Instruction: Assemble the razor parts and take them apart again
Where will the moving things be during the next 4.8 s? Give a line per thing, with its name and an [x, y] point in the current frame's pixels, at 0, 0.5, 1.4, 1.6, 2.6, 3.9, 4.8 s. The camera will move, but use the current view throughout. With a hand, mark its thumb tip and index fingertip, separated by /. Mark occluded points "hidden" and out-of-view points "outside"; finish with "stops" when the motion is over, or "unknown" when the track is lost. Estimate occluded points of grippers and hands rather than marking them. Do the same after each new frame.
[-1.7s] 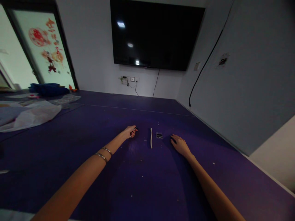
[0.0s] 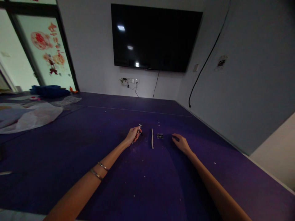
black and silver razor handle: [137, 133] [140, 134] [148, 130] stops
white toothbrush: [152, 139] [152, 139] [168, 124] [166, 125] stops
left hand: [139, 127]/[141, 132] [141, 130]/[144, 133] [154, 132]/[151, 130] stops
right hand: [173, 138]/[171, 135] [151, 137]/[154, 139] [173, 126]/[169, 125] [172, 128]/[168, 125] stops

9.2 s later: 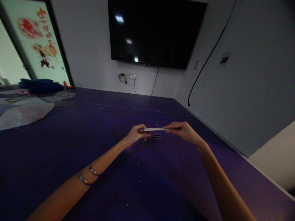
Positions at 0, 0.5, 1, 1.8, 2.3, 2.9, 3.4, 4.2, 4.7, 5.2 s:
black and silver razor handle: [146, 134] [146, 134] [143, 135] [142, 130] [141, 130] [142, 130] [142, 129] [144, 132] stops
white toothbrush: [161, 129] [162, 128] [174, 114] [158, 141] [156, 145] [155, 142] [154, 144] [152, 144] [151, 145] [154, 140]
left hand: [151, 136]/[148, 133] [150, 137]/[146, 134] [148, 131]/[145, 130] [144, 128]/[146, 129] [144, 129]/[146, 130] [144, 129]/[146, 130] [144, 129]/[146, 130] [147, 131]/[148, 130] stops
right hand: [168, 132]/[163, 128] [169, 131]/[164, 128] [175, 118]/[173, 114] [160, 148]/[158, 138] [158, 151]/[157, 142] [156, 151]/[155, 140] [155, 152]/[155, 142] [151, 152]/[153, 141] stops

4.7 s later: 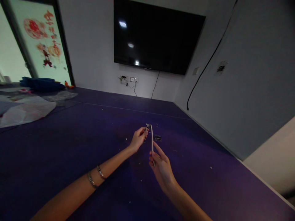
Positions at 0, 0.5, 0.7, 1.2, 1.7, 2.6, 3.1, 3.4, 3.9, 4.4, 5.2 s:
white toothbrush: [153, 145] [155, 141] [154, 145] [155, 142] [155, 145] [165, 126] [164, 129] [165, 130] [163, 130] [161, 132] [165, 126]
left hand: [149, 132]/[149, 131] [150, 133]/[150, 132] [150, 133]/[151, 132] [150, 133]/[151, 132] [149, 131]/[151, 132] [148, 129]/[149, 133] [148, 129]/[149, 135] [149, 130]/[149, 136] [149, 130]/[150, 137] [149, 130]/[153, 139] [150, 131]/[150, 134]
right hand: [152, 151]/[153, 142] [153, 150]/[155, 141] [153, 151]/[154, 141] [154, 151]/[155, 142] [154, 153]/[155, 143] [167, 126]/[166, 133] [166, 128]/[166, 135] [166, 129]/[166, 136] [165, 129]/[166, 136] [162, 130]/[164, 137] [167, 129]/[164, 132]

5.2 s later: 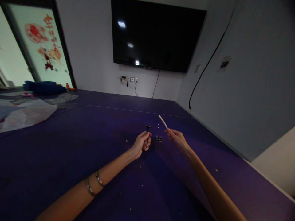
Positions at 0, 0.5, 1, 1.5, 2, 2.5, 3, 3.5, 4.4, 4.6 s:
white toothbrush: [166, 127] [158, 134] [154, 143] [152, 148] [154, 143] [152, 147] [153, 146] [153, 145] [153, 151] [158, 144]
right hand: [169, 130]/[165, 133] [159, 138]/[157, 140] [154, 150]/[151, 154] [153, 150]/[151, 155] [153, 150]/[151, 154] [153, 150]/[151, 155] [153, 151]/[151, 155] [153, 152]/[151, 156] [153, 153]/[151, 157] [157, 151]/[154, 155]

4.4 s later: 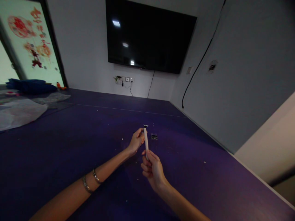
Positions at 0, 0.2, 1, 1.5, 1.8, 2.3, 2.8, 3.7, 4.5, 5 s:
black and silver razor handle: [142, 133] [143, 133] [140, 129] [143, 132] [142, 130] [144, 132] [143, 132] [144, 140] [143, 140] [140, 133]
white toothbrush: [147, 146] [152, 140] [164, 124] [161, 127] [160, 131] [164, 129] [164, 131] [155, 129] [156, 130] [162, 128]
left hand: [148, 133]/[147, 134] [149, 133]/[148, 134] [145, 128]/[145, 129] [146, 131]/[148, 132] [146, 130]/[147, 132] [148, 132]/[149, 133] [148, 132]/[148, 134] [150, 133]/[147, 136] [149, 133]/[147, 137] [145, 127]/[144, 130]
right hand: [148, 148]/[145, 152] [151, 146]/[149, 150] [164, 128]/[161, 129] [162, 127]/[167, 134] [160, 130]/[167, 136] [163, 129]/[170, 135] [163, 130]/[169, 136] [157, 128]/[160, 134] [156, 129]/[160, 135] [162, 129]/[162, 133]

